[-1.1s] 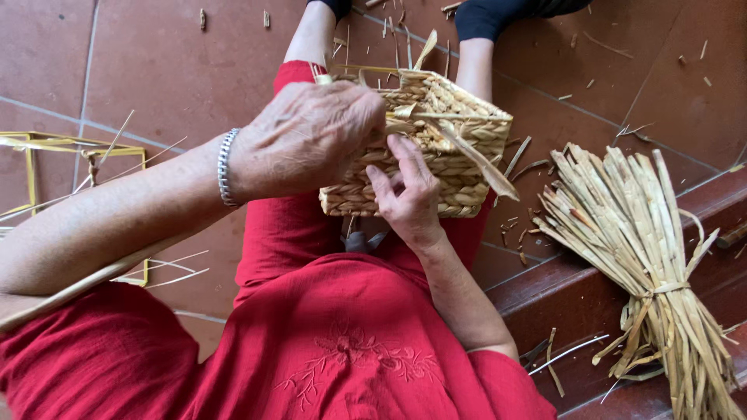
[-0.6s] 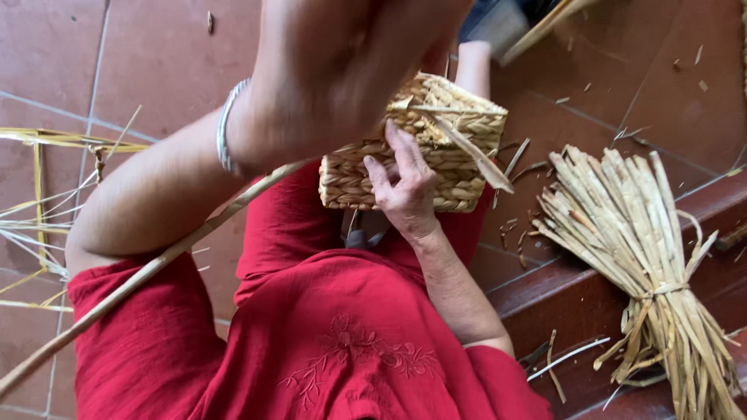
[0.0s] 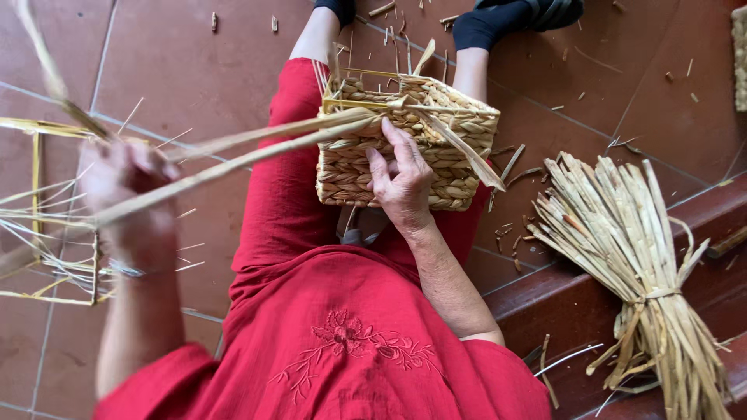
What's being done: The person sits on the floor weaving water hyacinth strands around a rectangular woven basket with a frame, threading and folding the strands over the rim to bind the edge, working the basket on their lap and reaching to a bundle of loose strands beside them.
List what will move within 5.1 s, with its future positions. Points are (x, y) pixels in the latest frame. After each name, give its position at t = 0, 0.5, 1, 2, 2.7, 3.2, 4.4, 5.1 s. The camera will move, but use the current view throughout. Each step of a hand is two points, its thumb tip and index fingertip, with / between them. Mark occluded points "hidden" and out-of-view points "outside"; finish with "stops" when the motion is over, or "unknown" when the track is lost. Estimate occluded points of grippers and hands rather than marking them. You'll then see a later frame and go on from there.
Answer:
rectangular woven basket with frame: (406, 145) (402, 149) (401, 144) (409, 140) (411, 138) (413, 142) (420, 137) (424, 139)
long water hyacinth strand: (198, 177) (175, 205) (561, 33) (304, 63) (316, 186) (342, 162) (348, 221) (322, 212)
water hyacinth strand: (204, 147) (214, 138) (256, 130) (302, 161) (266, 126) (278, 143) (222, 157) (301, 169)
left hand: (113, 139)/(108, 141) (190, 184)/(196, 186) (352, 133)/(337, 122) (357, 137)/(362, 129) (336, 117)/(330, 127) (329, 190)/(315, 173) (364, 161)/(373, 134) (359, 107)/(371, 112)
right hand: (371, 152)/(383, 121) (366, 133)/(359, 103) (379, 105)/(380, 100) (371, 98)/(370, 92) (369, 100)/(376, 104) (366, 102)/(359, 99) (367, 148)/(373, 135) (358, 147)/(371, 141)

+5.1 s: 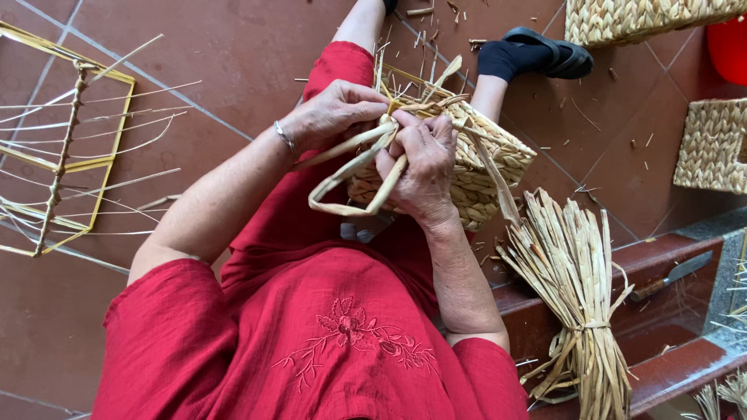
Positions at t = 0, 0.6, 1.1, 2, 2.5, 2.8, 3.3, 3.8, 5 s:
rectangular woven basket with frame: (441, 154) (434, 157) (429, 154) (421, 161) (424, 160) (420, 157) (418, 159) (414, 161) (408, 161)
long water hyacinth strand: (327, 201) (331, 88) (293, 71) (299, 92) (293, 117) (304, 119) (323, 122) (315, 126) (299, 108)
water hyacinth strand: (321, 156) (264, 158) (255, 157) (269, 158) (289, 167) (244, 120) (259, 80) (250, 83) (235, 135)
left hand: (383, 107)/(391, 114) (279, 42)/(272, 42) (214, 12)/outside (357, 102)/(347, 95) (347, 127)/(332, 108) (339, 131)/(351, 95) (319, 99)/(344, 110) (300, 100)/(326, 115) (410, 136)/(426, 116)
right hand: (381, 148)/(397, 146) (408, 143)/(425, 150) (390, 137)/(423, 122) (411, 124)/(407, 109) (419, 120)/(419, 97) (420, 136)/(408, 108) (446, 128)/(447, 121) (449, 153)/(453, 129) (425, 162)/(445, 155)

